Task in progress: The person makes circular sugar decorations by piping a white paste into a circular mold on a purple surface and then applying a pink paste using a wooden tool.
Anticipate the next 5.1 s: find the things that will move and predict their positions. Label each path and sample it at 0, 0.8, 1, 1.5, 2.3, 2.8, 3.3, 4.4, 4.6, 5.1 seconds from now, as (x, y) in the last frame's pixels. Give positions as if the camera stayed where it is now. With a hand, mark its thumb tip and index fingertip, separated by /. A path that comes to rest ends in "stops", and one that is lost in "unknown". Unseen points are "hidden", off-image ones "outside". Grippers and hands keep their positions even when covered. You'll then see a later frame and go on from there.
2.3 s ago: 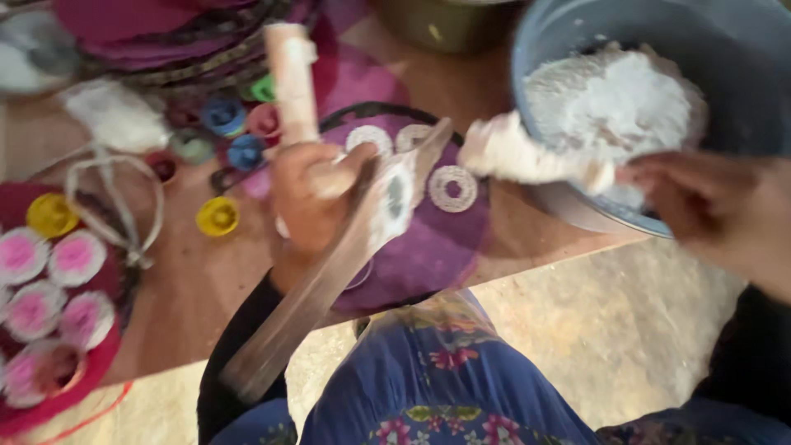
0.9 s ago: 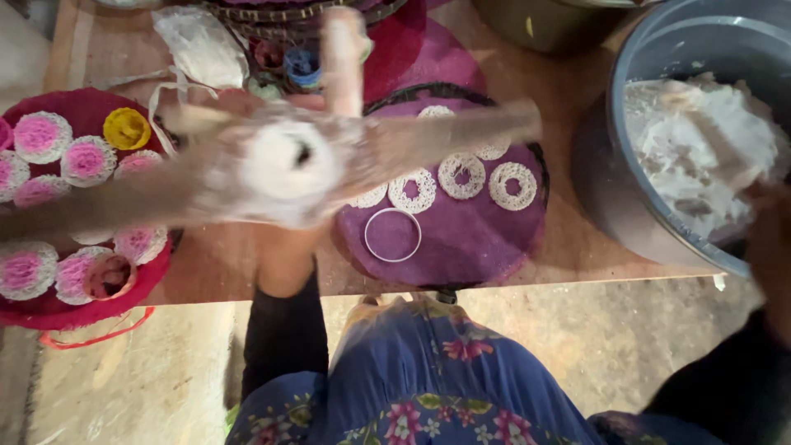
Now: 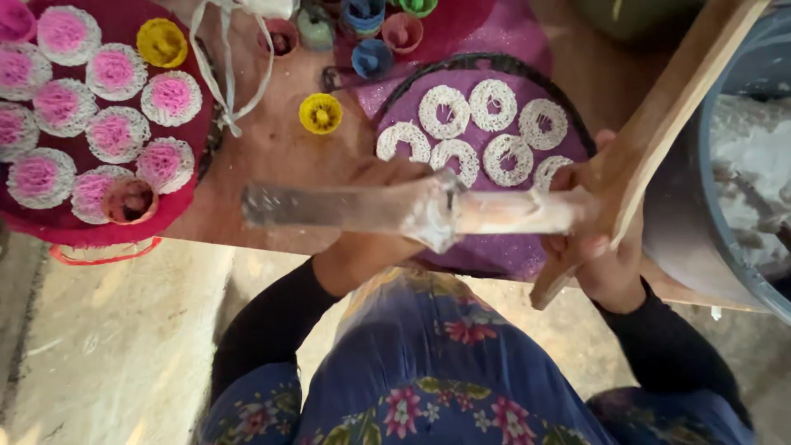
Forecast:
dark-handled metal press barrel for white paste: (414, 210) (460, 200) (452, 197) (432, 206) (420, 189) (409, 200) (404, 162) (407, 149) (492, 171) (462, 178)
pale wooden plunger for white paste: (599, 198) (524, 184) (522, 190) (470, 191) (465, 184) (454, 195) (463, 161) (472, 146) (559, 171) (501, 171)
left hand: (457, 225)/(449, 188) (455, 220)/(455, 191) (395, 118)/(438, 112) (319, 89)/(357, 112) (328, 102)/(352, 121) (320, 109)/(341, 124) (451, 193)/(446, 152) (476, 192)/(471, 154) (477, 196)/(496, 146) (375, 64)/(400, 88)
right hand: (601, 247)/(610, 142) (566, 259)/(506, 234) (582, 240)/(537, 231) (519, 215)/(499, 227) (500, 213)/(533, 248) (492, 217)/(525, 255) (497, 192)/(462, 180) (588, 192)/(547, 168) (584, 253)/(556, 241) (524, 194)/(511, 220)

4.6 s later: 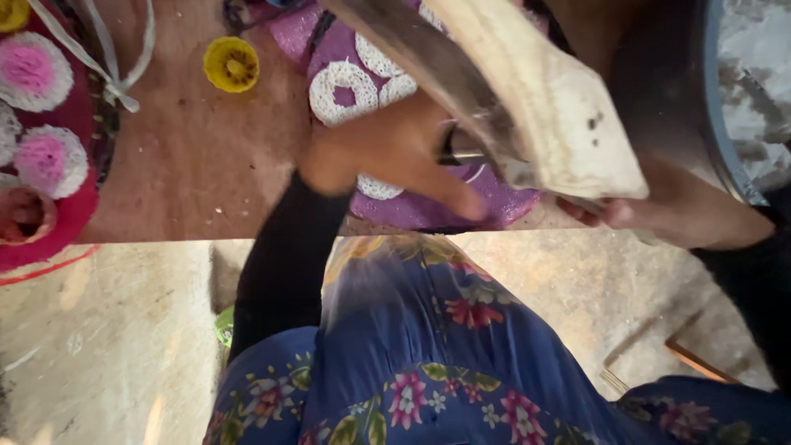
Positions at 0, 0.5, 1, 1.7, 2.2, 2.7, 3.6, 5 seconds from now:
dark-handled metal press barrel for white paste: (488, 124) (453, 140) (458, 152) (471, 124) (475, 103) (469, 133) (455, 203) (457, 251)
pale wooden plunger for white paste: (569, 117) (500, 127) (505, 139) (534, 133) (549, 123) (468, 136) outside (438, 93)
left hand: (475, 171)/(494, 102) outside/(364, 30) (350, 32)/(363, 68) (481, 97)/(488, 67) (470, 130)/(468, 123) (536, 165)/(560, 101) (444, 230)/(463, 180) (451, 178)/(460, 163)
right hand: (601, 218)/(564, 198) (528, 150)/(512, 178) (539, 165)/(572, 207) (562, 169)/(554, 146) (574, 164)/(565, 140) (548, 183)/(565, 130) outside (777, 63)/(764, 58)

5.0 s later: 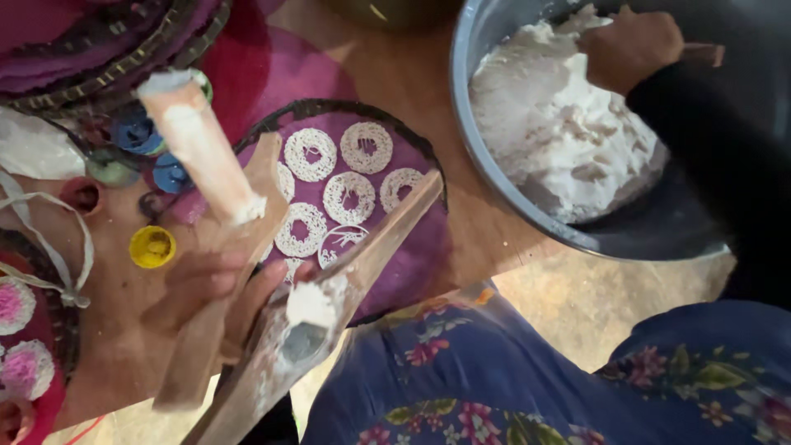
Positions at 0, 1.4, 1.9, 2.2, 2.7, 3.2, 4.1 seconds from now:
dark-handled metal press barrel for white paste: (309, 328) (304, 195) (301, 223) (240, 182) (266, 188) (136, 239) (336, 262)
pale wooden plunger for white paste: (241, 229) (217, 139) (177, 168) (127, 161) (139, 160) (301, 209) (485, 200)
wooden-handled spatula for white paste: (655, 52) (507, 154) (382, 196) (455, 183) (413, 207) (640, 78) (640, 78)
left hand: (294, 273)/(272, 268) (290, 140)/(239, 151) (289, 164)/(274, 160) (224, 145)/(209, 148) (308, 180)/(285, 176) (305, 185)/(282, 174) (382, 281)/(364, 246)
right hand: (599, 47)/(589, 47) (559, 164)/(533, 156) (402, 224)/(374, 198) (492, 206)/(482, 183) (431, 229)/(420, 213) (516, 129)/(503, 104) (465, 284)/(478, 154)

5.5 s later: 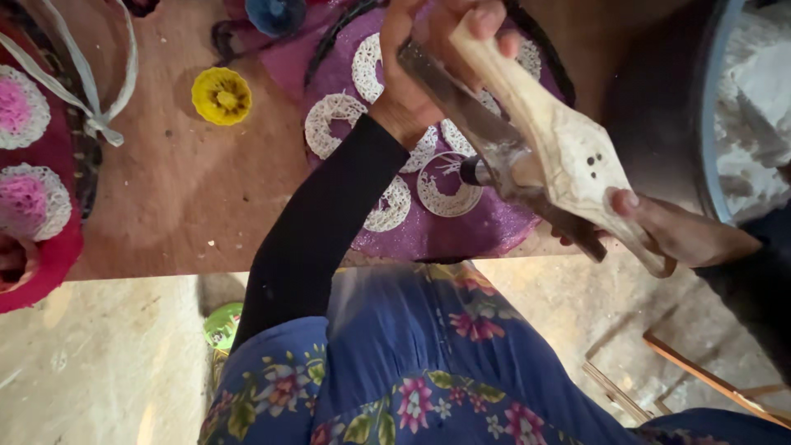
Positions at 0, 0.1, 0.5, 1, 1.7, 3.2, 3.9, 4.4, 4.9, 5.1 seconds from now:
dark-handled metal press barrel for white paste: (501, 161) (494, 162) (459, 169) (497, 177) (383, 131) (569, 189) (516, 192) (522, 165) (518, 175) (564, 157)
pale wooden plunger for white paste: (571, 155) (565, 160) (519, 161) (573, 164) (432, 66) (653, 188) (568, 185) (580, 176) (570, 177) (634, 176)
white ring mold: (450, 184) (450, 184) (450, 184) (450, 184) (442, 183) (523, 195) stops
left hand: outside/(471, 13) outside/(459, 17) (348, 7)/(392, 33) (341, 33)/(452, 7) (428, 136)/(415, 103) (463, 12)/(552, 44) (439, 45)/(468, 82) (461, 35)/(480, 70) (440, 46)/(488, 65) (487, 71)/(563, 73)
right hand: (616, 197)/(575, 218) (604, 195)/(582, 216) (563, 191)/(537, 186) (623, 202)/(578, 213) (500, 171)/(515, 102) (685, 264)/(620, 267) (606, 214)/(577, 255) (613, 209)/(596, 215) (607, 210)/(607, 240) (667, 223)/(630, 220)

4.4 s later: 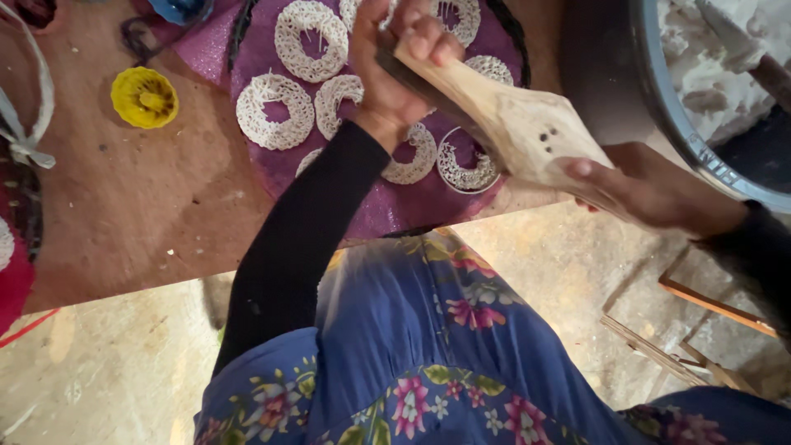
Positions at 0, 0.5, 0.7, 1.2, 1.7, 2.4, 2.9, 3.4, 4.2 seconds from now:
dark-handled metal press barrel for white paste: (470, 130) (467, 141) (515, 115) (117, 147) (160, 214) (214, 222) (181, 156) (114, 156) (114, 156)
pale wooden plunger for white paste: (531, 133) (523, 136) (591, 126) (238, 77) (95, 189) (242, 199) (208, 133) (144, 125) (144, 125)
white ring mold: (470, 161) (470, 161) (470, 161) (478, 151) (496, 158) (546, 154) hidden hidden (499, 141)
left hand: outside/(407, 30) (358, 9)/(412, 23) (383, 31)/(478, 21) (302, 88)/(276, 65) (194, 175)/(156, 160) (219, 252)/(200, 238) (172, 175)/(146, 134) (86, 119)/(53, 101) outside/(225, 23)
right hand: (569, 165)/(559, 173) (567, 166)/(575, 196) (622, 173)/(593, 174) (462, 186)/(517, 110) (476, 184)/(546, 111) (513, 126)/(547, 91) outside outside (462, 110)/(441, 116)

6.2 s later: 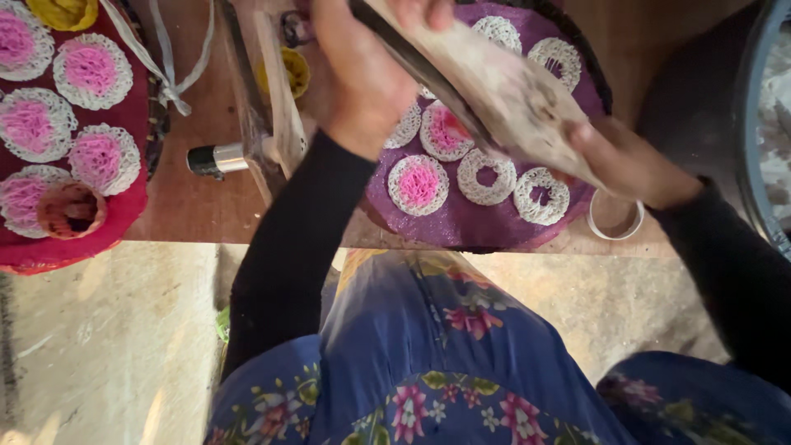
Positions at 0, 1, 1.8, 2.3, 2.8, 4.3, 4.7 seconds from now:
dark-handled press barrel for pink paste: (470, 124) (513, 134) (527, 192) (522, 204) (455, 225) (535, 20) (544, 85)
pink-stained wooden plunger: (525, 105) (570, 134) (705, 156) (786, 53) (475, 33) outside outside
spatula for pink paste: hidden hidden hidden hidden hidden (715, 123) (737, 125)
left hand: outside/(385, 16) (422, 31)/(524, 42) (521, 241)/(533, 187) (542, 212)/(548, 168) (537, 148)/(545, 87) outside outside
right hand: (574, 128)/(549, 142) (610, 164)/(577, 183) (673, 154)/(716, 118) outside unknown

